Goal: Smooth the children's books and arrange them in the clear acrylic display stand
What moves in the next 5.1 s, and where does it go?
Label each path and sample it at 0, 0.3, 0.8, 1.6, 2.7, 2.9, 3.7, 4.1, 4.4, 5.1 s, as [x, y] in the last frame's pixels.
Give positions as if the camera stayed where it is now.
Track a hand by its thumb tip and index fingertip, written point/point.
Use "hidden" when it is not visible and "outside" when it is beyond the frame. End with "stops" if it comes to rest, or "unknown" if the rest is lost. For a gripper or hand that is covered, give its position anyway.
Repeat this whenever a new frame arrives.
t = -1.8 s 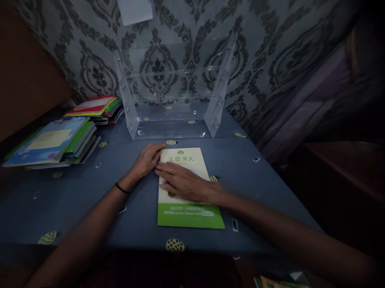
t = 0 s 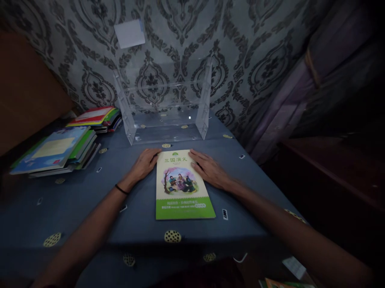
right hand: [190, 164]/[185, 154] [191, 164]/[185, 154] [191, 163]/[185, 153] [191, 164]/[186, 154] [188, 166]/[181, 158] [173, 167]/[166, 161] [156, 219]/[146, 206] [156, 219]/[147, 206] [156, 219]/[146, 206] [157, 221]/[147, 197]

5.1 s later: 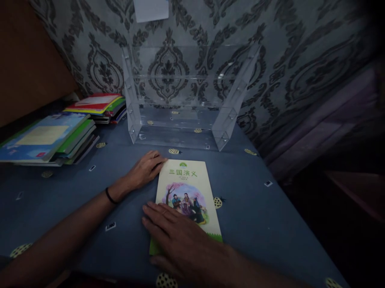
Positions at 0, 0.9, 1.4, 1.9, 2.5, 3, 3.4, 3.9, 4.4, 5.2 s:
left hand: [165, 164]/[169, 163] [165, 165]/[169, 162] [168, 169]/[175, 162] [178, 205]/[188, 197] [177, 267]/[193, 258] [175, 274]/[189, 263] [159, 238]/[177, 229] [151, 221]/[165, 212] [152, 217]/[163, 208] [167, 167]/[173, 164]
right hand: [148, 264]/[141, 221] [198, 179]/[193, 163] [197, 179]/[192, 163] [197, 178]/[193, 163] [200, 191]/[195, 176] [220, 277]/[202, 258] outside/[167, 277] outside/[156, 270] [209, 266]/[195, 255] [189, 172]/[180, 162]

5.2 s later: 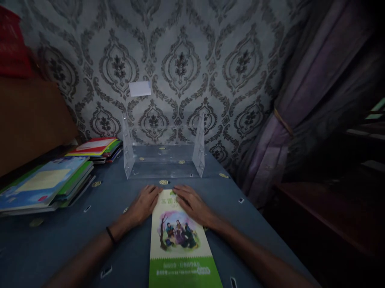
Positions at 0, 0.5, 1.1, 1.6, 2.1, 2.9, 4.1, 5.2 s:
left hand: [159, 195]/[164, 193] [158, 196]/[166, 191] [158, 197]/[164, 192] [158, 197]/[163, 193] [157, 196]/[162, 193] [155, 195]/[156, 195] [171, 233]/[180, 226] [171, 194]/[175, 191]
right hand: [177, 198]/[170, 190] [178, 199]/[171, 189] [179, 198]/[173, 189] [186, 197]/[182, 189] [188, 199]/[184, 191] [187, 200]/[183, 192] [188, 206]/[182, 197] [181, 199]/[183, 180]

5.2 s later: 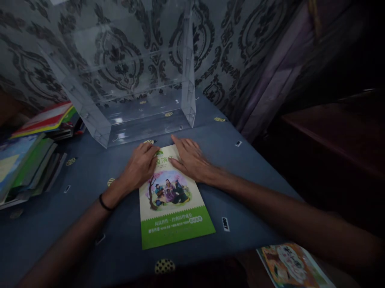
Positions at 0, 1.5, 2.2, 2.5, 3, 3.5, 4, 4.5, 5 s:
green and cream children's book: [171, 191] [171, 191] [171, 191] [171, 191] [162, 191] [133, 179] [155, 173] [158, 173] [159, 175]
left hand: [157, 156]/[162, 151] [178, 181]/[182, 170] [171, 241]/[176, 208] [166, 243]/[172, 207] [142, 188]/[138, 165] [124, 166]/[126, 147] [151, 193]/[171, 179] [176, 174]/[182, 150] [146, 159]/[149, 148]
right hand: [169, 158]/[169, 137] [211, 234]/[192, 222] [178, 238]/[166, 223] [198, 233]/[183, 223] [194, 223]/[180, 209] [170, 225]/[154, 203] [184, 130]/[168, 141] [177, 148]/[170, 137] [177, 148]/[170, 138]

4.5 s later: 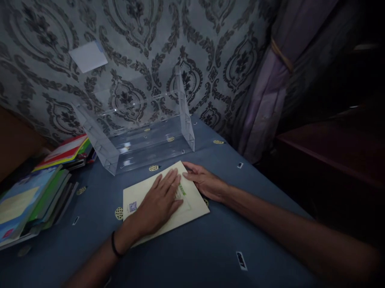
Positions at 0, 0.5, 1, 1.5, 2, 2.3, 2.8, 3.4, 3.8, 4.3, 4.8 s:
left hand: [181, 201]/[184, 176] [151, 186]/[154, 174] [150, 184]/[151, 181] [150, 185]/[149, 185] [148, 184]/[147, 188] [148, 184]/[148, 187] [148, 185]/[149, 188] [146, 186]/[148, 188] [159, 195]/[156, 189] [187, 234]/[179, 198] [185, 232]/[178, 198]
right hand: [180, 174]/[173, 164] [179, 174]/[173, 164] [179, 175]/[176, 170] [162, 193]/[153, 177] [173, 182]/[167, 171] [177, 174]/[171, 170] [177, 176]/[174, 171] [178, 176]/[174, 172] [177, 176]/[172, 174] [148, 188]/[141, 188] [170, 179]/[161, 176]

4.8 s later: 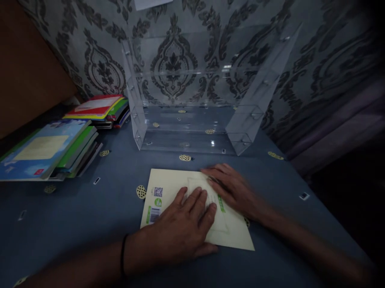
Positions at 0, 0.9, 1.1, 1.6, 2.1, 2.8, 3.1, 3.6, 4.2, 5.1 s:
green and cream children's book: [192, 206] [193, 199] [192, 191] [190, 165] [183, 183] [193, 167] [189, 172] [180, 198] [183, 202] [175, 191]
left hand: [221, 250]/[215, 205] [208, 223]/[214, 213] [211, 211]/[207, 209] [170, 156]/[170, 168] [141, 151]/[153, 158] [185, 187]/[185, 165] [172, 167]/[179, 166] [157, 152]/[165, 154] [163, 157]/[171, 158] [150, 151]/[160, 150]
right hand: [209, 179]/[197, 171] [221, 176]/[205, 178] [242, 170]/[213, 184] [220, 163]/[220, 139] [200, 176]/[194, 160] [192, 185]/[191, 170] [199, 179]/[192, 176] [198, 179]/[191, 165] [163, 210]/[152, 182] [186, 193]/[194, 167]

